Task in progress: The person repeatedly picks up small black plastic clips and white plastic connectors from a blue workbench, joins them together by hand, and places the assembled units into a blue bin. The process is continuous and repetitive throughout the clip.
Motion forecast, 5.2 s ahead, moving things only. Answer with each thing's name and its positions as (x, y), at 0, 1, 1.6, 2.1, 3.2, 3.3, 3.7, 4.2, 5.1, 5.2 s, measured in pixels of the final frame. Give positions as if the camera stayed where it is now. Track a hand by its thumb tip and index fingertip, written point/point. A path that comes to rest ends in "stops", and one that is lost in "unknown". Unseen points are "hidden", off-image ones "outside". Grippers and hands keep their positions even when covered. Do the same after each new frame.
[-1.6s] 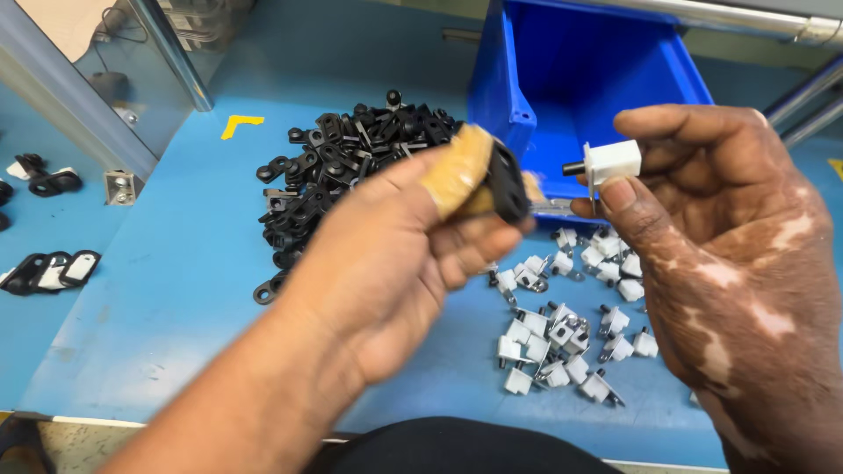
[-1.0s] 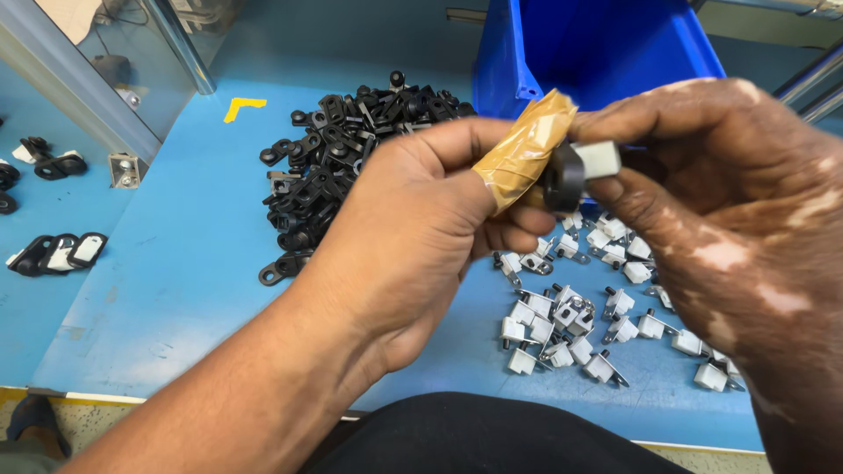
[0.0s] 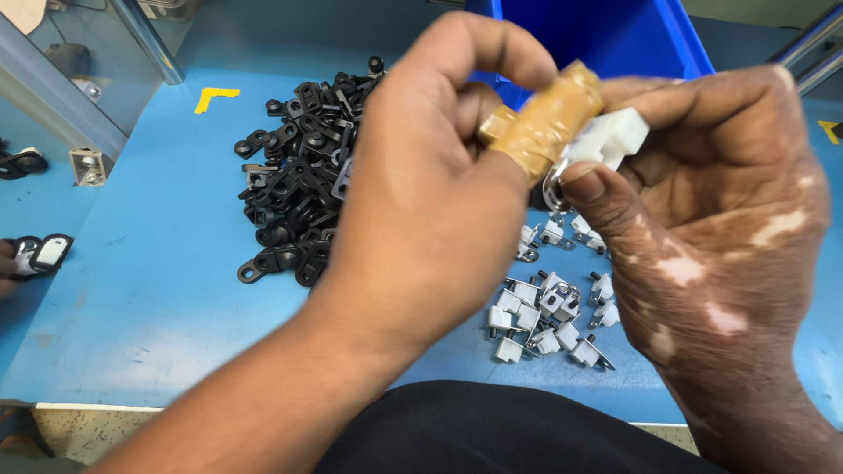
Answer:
black plastic clip: (551, 192) (544, 124) (564, 136) (551, 146) (235, 197) stops
white plastic connector: (610, 138) (609, 142) (555, 178) (542, 178) (199, 230) (199, 230) hidden hidden hidden hidden
black plastic clip: hidden hidden hidden hidden (353, 263) (396, 264) (558, 200) (614, 192) (558, 189) (543, 200)
white plastic connector: hidden hidden hidden hidden (511, 274) (500, 272) (599, 187) (628, 185) (570, 203) (556, 208)
left hand: (585, 83)/(566, 53) (516, 113)/(506, 65) (514, 153)/(529, 105) (499, 183)/(491, 138) (341, 260)/(338, 234) (377, 262)/(382, 236) (511, 200)/(535, 217) (589, 198)/(603, 164) (528, 173)/(537, 147) (520, 178)/(524, 147)
right hand: (577, 174)/(648, 119) (554, 123)/(569, 111) (536, 193)/(584, 152) (513, 193)/(568, 152) (510, 283)/(510, 273) (509, 270)/(503, 255) (570, 211)/(575, 186) (619, 190)/(623, 165) (579, 192)/(616, 167) (565, 190)/(597, 166)

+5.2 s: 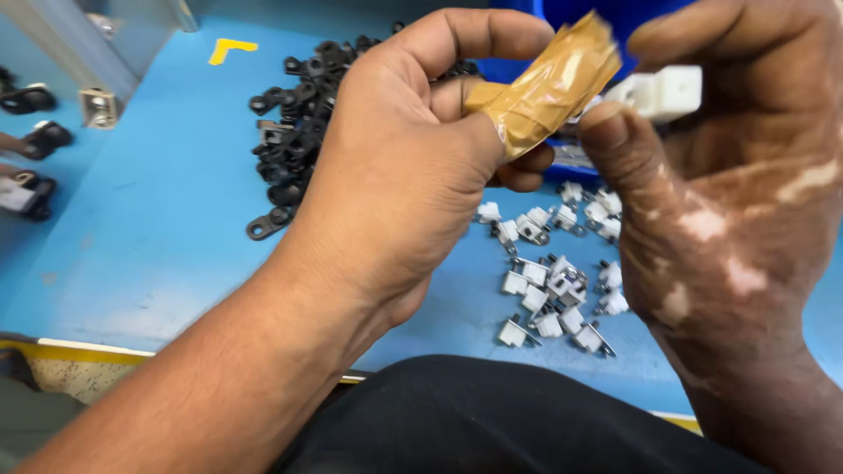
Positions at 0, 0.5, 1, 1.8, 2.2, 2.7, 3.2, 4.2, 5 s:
black plastic clip: (569, 129) (546, 54) (564, 130) (466, 204) (337, 202) (120, 198) stops
white plastic connector: hidden hidden hidden (455, 185) (67, 196) (123, 206) stops
black plastic clip: hidden hidden hidden hidden hidden (327, 210) (508, 127) (555, 131) (551, 105)
white plastic connector: hidden hidden hidden hidden hidden (532, 205) (542, 137) (581, 109) (621, 97)
left hand: (518, 119)/(528, 66) (515, 55)/outside (534, 102)/(570, 7) (435, 197)/(437, 142) (122, 177)/(92, 174) (306, 225)/(301, 178) (458, 153)/(497, 169) (540, 97)/(538, 68) (527, 100)/(526, 47)
right hand: (601, 135)/(664, 92) (551, 73)/(595, 53) (571, 151)/(634, 109) (446, 231)/(480, 162) (533, 310)/(514, 270) (539, 229)/(532, 214) (533, 173)/(543, 131) (551, 140)/(621, 94) (546, 86)/(576, 61)

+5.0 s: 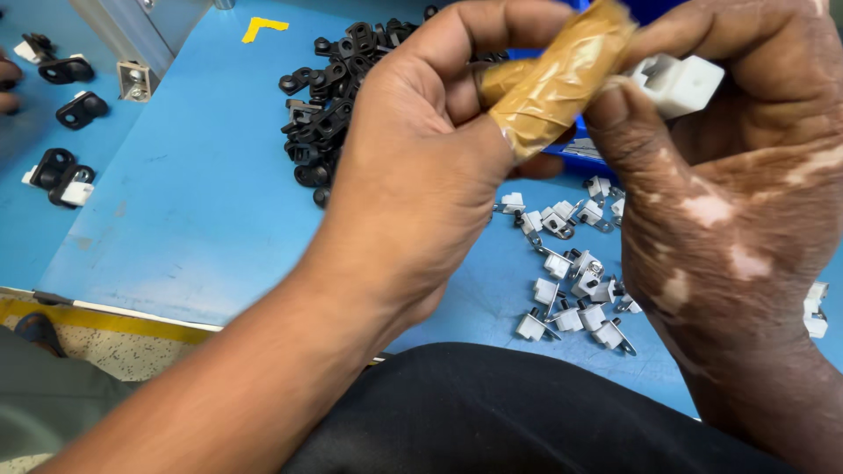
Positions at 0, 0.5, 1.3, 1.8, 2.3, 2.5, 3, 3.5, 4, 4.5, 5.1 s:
black plastic clip: hidden hidden (142, 159) (87, 172) (95, 129) stops
white plastic connector: (680, 84) (617, 95) (572, 121) (90, 155) (80, 122) stops
black plastic clip: hidden hidden hidden hidden (354, 118) (343, 113) (496, 334) (481, 195) (532, 89) (608, 152) (600, 146)
white plastic connector: hidden hidden hidden hidden (509, 214) (525, 225) (547, 197) (578, 160) (592, 113) (622, 95) (665, 88)
left hand: (552, 87)/(555, 20) (524, 77)/(528, 7) (529, 114)/(527, 62) (62, 149)/(32, 142) (373, 129)/(356, 93) (371, 120)/(352, 99) (473, 281)/(472, 284) (455, 206)/(499, 164) (500, 96)/(545, 119) (561, 129)/(580, 89) (567, 123)/(576, 94)
right hand: (576, 67)/(619, 36) (558, 107)/(590, 75) (527, 141)/(597, 105) (542, 247)/(552, 222) (498, 235)/(503, 201) (512, 240)/(519, 219) (556, 207)/(565, 202) (567, 186)/(579, 152) (586, 142)/(612, 93) (610, 118)/(614, 71) (608, 115)/(696, 61)

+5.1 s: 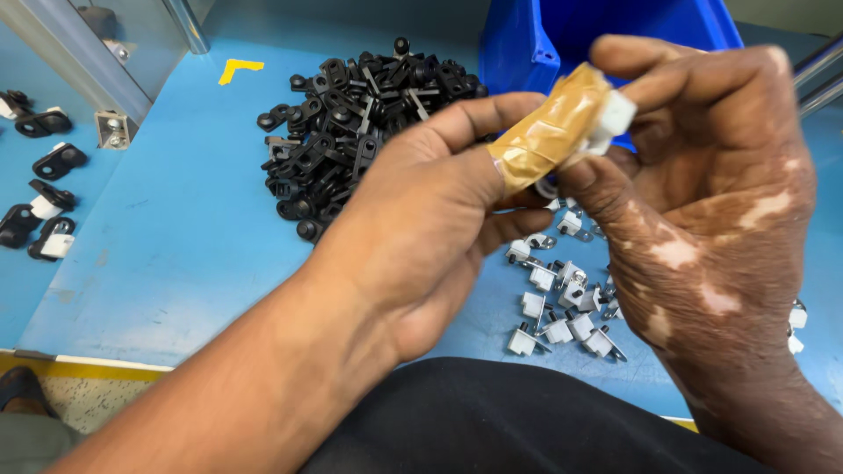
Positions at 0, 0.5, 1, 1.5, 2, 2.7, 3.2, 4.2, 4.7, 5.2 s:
black plastic clip: (548, 184) (568, 144) (563, 143) (558, 142) (553, 141) (325, 212) (98, 196) stops
white plastic connector: (611, 118) (622, 114) (671, 118) (578, 138) (558, 170) (335, 198) hidden hidden hidden hidden
black plastic clip: hidden hidden hidden hidden hidden hidden hidden (486, 209) (538, 189) (573, 174)
white plastic connector: hidden hidden hidden hidden hidden hidden hidden (545, 161) (552, 157) (608, 117)
left hand: (526, 154)/(533, 125) (500, 147)/(522, 95) (549, 112)/(545, 80) (551, 97)/(541, 9) (500, 146)/(515, 106) (302, 215)/(301, 170) (351, 161)/(329, 149) (457, 198)/(480, 195) (495, 176)/(509, 173) (547, 146)/(564, 97)
right hand: (558, 150)/(634, 95) (588, 149)/(661, 105) (600, 113)/(619, 120) (548, 175)/(572, 120) (517, 202)/(593, 142) (476, 270)/(492, 224) (506, 277)/(506, 252) (540, 189)/(551, 139) (548, 187)/(554, 148) (594, 149)/(607, 105)

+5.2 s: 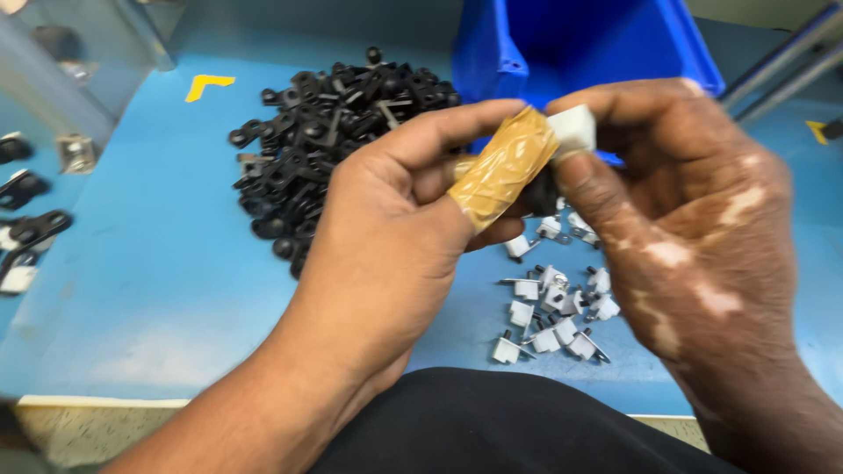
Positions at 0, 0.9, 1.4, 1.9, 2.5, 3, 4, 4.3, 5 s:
black plastic clip: (540, 188) (640, 135) (613, 171) (574, 172) (598, 124) (620, 78) (637, 120) (639, 135) (578, 197)
white plastic connector: (572, 129) (662, 148) (641, 120) (620, 116) (661, 104) (719, 95) (612, 158) (619, 161) (585, 174)
left hand: (511, 162)/(527, 108) (577, 119)/(613, 152) (607, 157)/(614, 101) (513, 172)/(528, 123) (551, 122)/(561, 72) (547, 103)/(555, 47) (582, 140)/(583, 92) (568, 149)/(581, 97) (538, 175)/(569, 154)
right hand: (559, 163)/(570, 116) (666, 164)/(691, 119) (632, 135)/(623, 93) (599, 162)/(648, 107) (596, 116)/(687, 80) (630, 106)/(670, 102) (581, 182)/(649, 138) (580, 192)/(659, 134) (597, 179)/(608, 161)

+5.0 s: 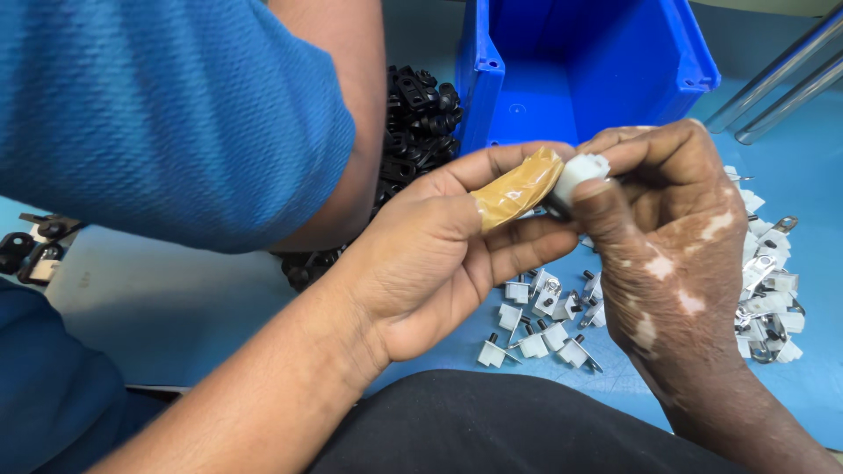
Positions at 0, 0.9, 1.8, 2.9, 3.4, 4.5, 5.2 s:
black plastic clip: (553, 200) hidden outside stops
white plastic connector: (581, 176) (166, 239) hidden hidden hidden hidden outside
black plastic clip: hidden hidden (328, 281) (456, 189) (507, 182) (507, 195) hidden
white plastic connector: hidden hidden (488, 290) (502, 196) (538, 170) (570, 132) (547, 114)
left hand: (531, 178)/(568, 156) (153, 281)/(146, 242) (341, 289)/(312, 264) (419, 198)/(463, 206) (456, 197)/(493, 189) (492, 148)/(498, 116) (429, 131)/(418, 58)
right hand: (588, 181)/(605, 163) (497, 295)/(498, 269) (495, 307)/(492, 286) (502, 228)/(501, 190) (539, 195)/(531, 152) (516, 171)/(595, 117) (463, 119)/(506, 109)

